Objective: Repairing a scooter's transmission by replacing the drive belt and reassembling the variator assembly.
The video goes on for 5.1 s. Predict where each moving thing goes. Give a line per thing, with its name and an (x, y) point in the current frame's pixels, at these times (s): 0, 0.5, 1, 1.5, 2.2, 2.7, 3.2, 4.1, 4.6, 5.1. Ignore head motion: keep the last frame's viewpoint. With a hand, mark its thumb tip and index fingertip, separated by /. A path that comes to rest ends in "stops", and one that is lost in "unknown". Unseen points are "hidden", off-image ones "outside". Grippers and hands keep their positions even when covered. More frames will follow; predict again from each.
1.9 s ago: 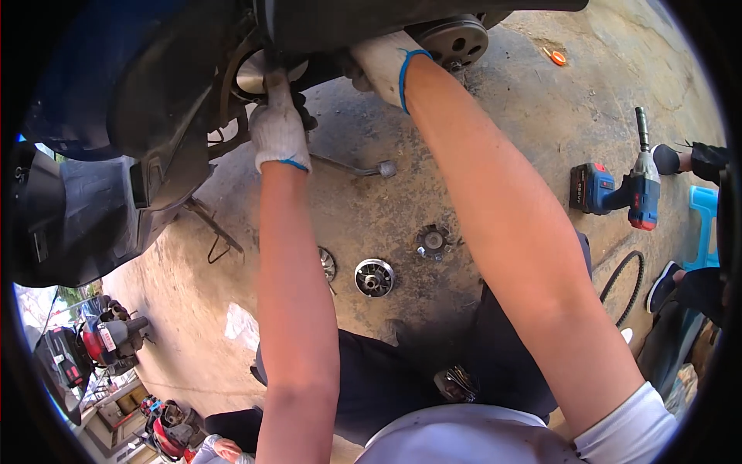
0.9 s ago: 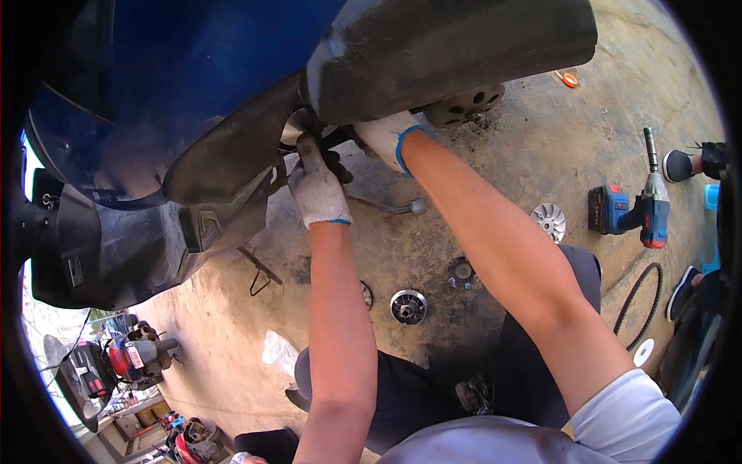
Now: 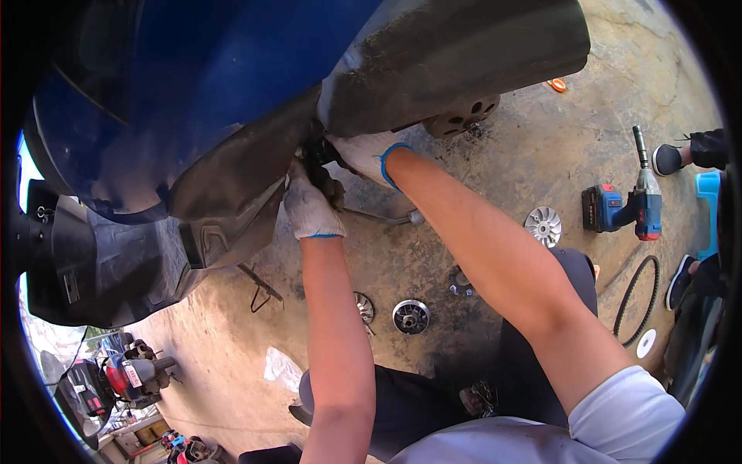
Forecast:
left hand: (286, 157)/(313, 156) (298, 156)/(324, 162) (302, 152)/(335, 161) (312, 145)/(334, 126) (304, 158)/(309, 149) (301, 153)/(306, 144) (294, 157)/(318, 150) (391, 318)/(393, 314) (249, 314)/(253, 302) (285, 314)/(283, 302)
right hand: (323, 137)/(322, 125) (312, 134)/(317, 134) (363, 109)/(369, 128) (322, 122)/(319, 108) (350, 137)/(364, 159) (338, 137)/(344, 163) (381, 192)/(405, 192) (710, 220)/(691, 168) (655, 278)/(652, 267) (601, 303)/(602, 298)

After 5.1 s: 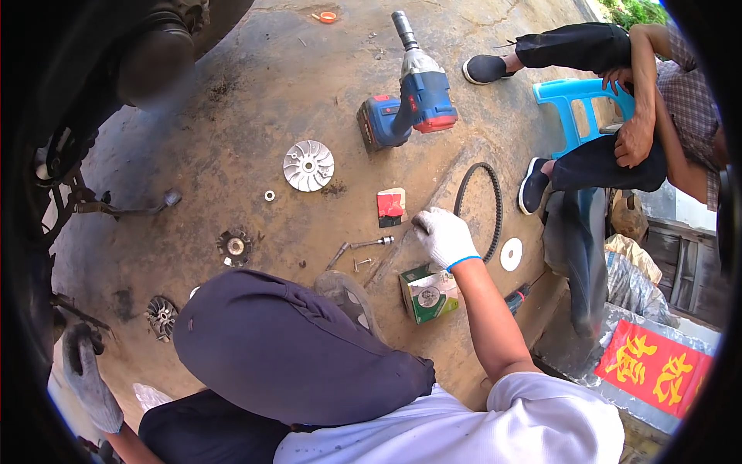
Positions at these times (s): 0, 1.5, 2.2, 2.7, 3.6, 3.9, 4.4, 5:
left hand: (80, 338)/(78, 327) (94, 332)/(94, 323) (142, 401)/(143, 393) (101, 356)/(100, 346) (80, 338)/(75, 319) (88, 363)/(83, 345) (94, 361)/(92, 342) (97, 346)/(95, 329)
right hand: (419, 228)/(420, 222) (434, 240)/(433, 234) (286, 212)/(285, 209) (256, 270)/(265, 268) (306, 323)/(306, 314) (341, 324)/(342, 315) (352, 330)/(356, 325) (442, 310)/(460, 291)

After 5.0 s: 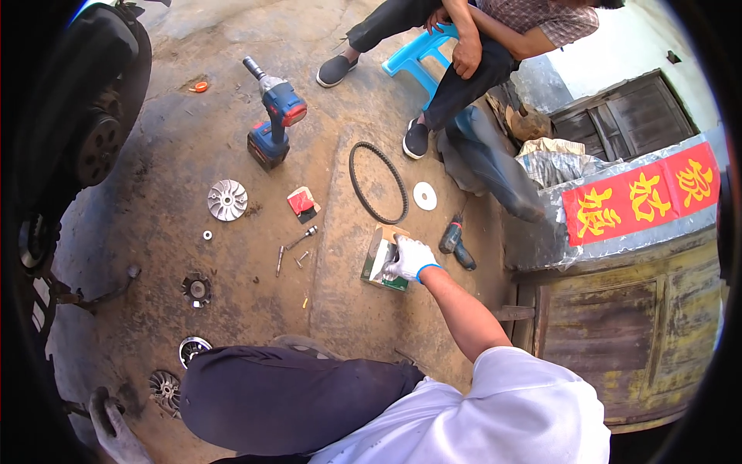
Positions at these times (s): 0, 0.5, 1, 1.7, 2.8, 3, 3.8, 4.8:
green and white cardboard box: (386, 259) (373, 236) (380, 293) (380, 293) hidden hidden hidden hidden
small red packet: (304, 204) (304, 204) (304, 204) (334, 243) hidden hidden hidden hidden
small variator roller weights: hidden hidden hidden (301, 210) hidden hidden outside outside
right hand: (390, 265)/(396, 244) (382, 262)/(376, 256) (395, 244)/(395, 236) (329, 242)/(327, 222) unknown

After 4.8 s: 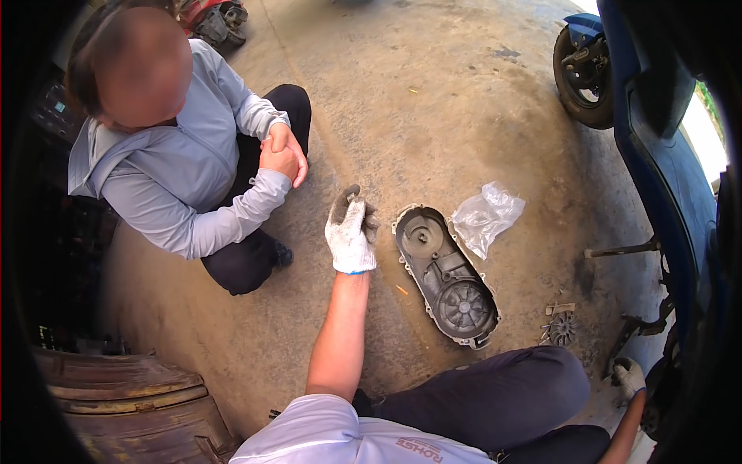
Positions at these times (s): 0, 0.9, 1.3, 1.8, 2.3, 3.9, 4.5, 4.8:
small variator roller weights: (354, 197) (391, 196) (382, 188) (347, 190) (349, 187) hidden hidden hidden
left hand: (360, 202)/(355, 189) (411, 202)/(402, 180) (389, 189)/(387, 178) (355, 193)/(344, 184) (365, 191)/(355, 180) (592, 371)/(593, 360) (623, 382)/(629, 373) (618, 388)/(627, 379)
right hand: (618, 368)/(616, 363) (618, 370)/(616, 366) (619, 371)/(618, 366) (620, 368)/(620, 364) (622, 375)/(620, 370) outside (543, 454)/(551, 456) (553, 444)/(574, 446)

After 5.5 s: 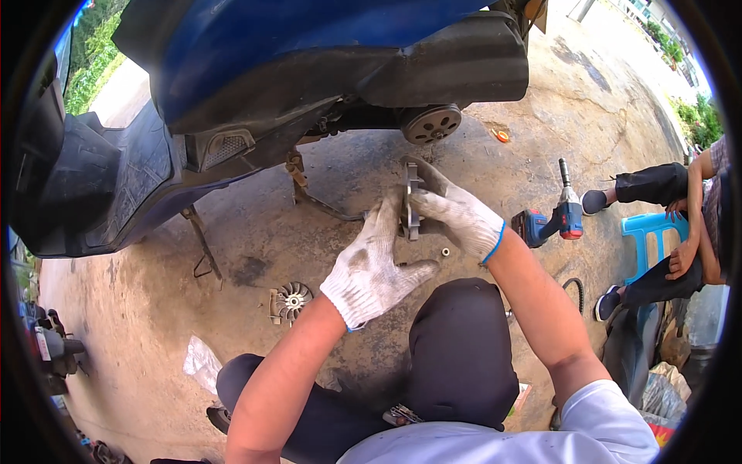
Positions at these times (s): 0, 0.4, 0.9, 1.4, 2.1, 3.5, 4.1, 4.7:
bright silver finned pulley face: (412, 201) (327, 147) (318, 130) (316, 124) stops
left hand: (408, 245)/(381, 191) (312, 155)/(304, 143) (297, 144)/(284, 135) (280, 158)/(291, 132) (279, 157)/(292, 126) (258, 277)/(252, 258) (211, 301)/(203, 262) (194, 297)/(187, 265)
right hand: (414, 186)/(402, 165) (343, 154)/(351, 145) (333, 135)/(344, 128) (330, 131)/(344, 126) (323, 133)/(351, 133) (443, 265)/(445, 260) (436, 264)/(436, 260) (424, 268)/(427, 267)

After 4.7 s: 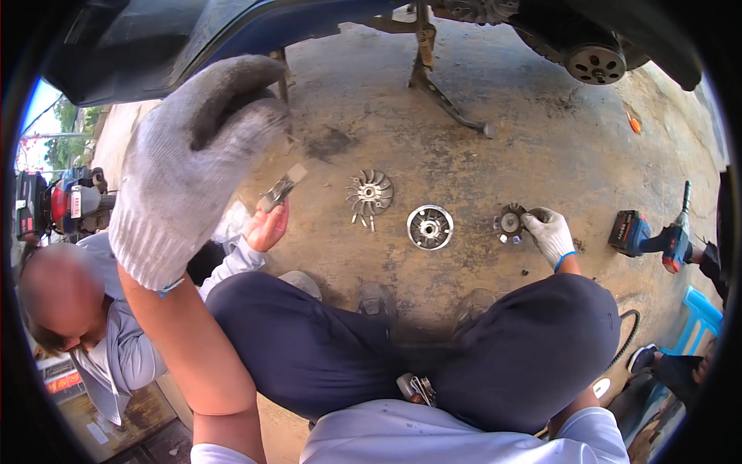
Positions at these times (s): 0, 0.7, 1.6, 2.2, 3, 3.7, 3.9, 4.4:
dark notched variator ramp plate: (511, 222) (541, 267) (554, 255) stops
small silver nut: hidden hidden hidden hidden hidden (599, 288) (592, 284) (572, 270)
left hand: (254, 119)/(262, 76) (395, 123)/(404, 103) (379, 183)/(394, 162) (316, 178)/(352, 144) (321, 184)/(355, 149) (342, 201)/(360, 162) (363, 201)/(380, 159) (346, 201)/(361, 157)
right hand: (525, 216)/(526, 218) (555, 263)/(553, 265) (559, 255)/(555, 256) (601, 286)/(601, 276) (612, 309)/(611, 302) (604, 297)/(603, 277) (599, 292)/(596, 272) (577, 271)/(577, 263)

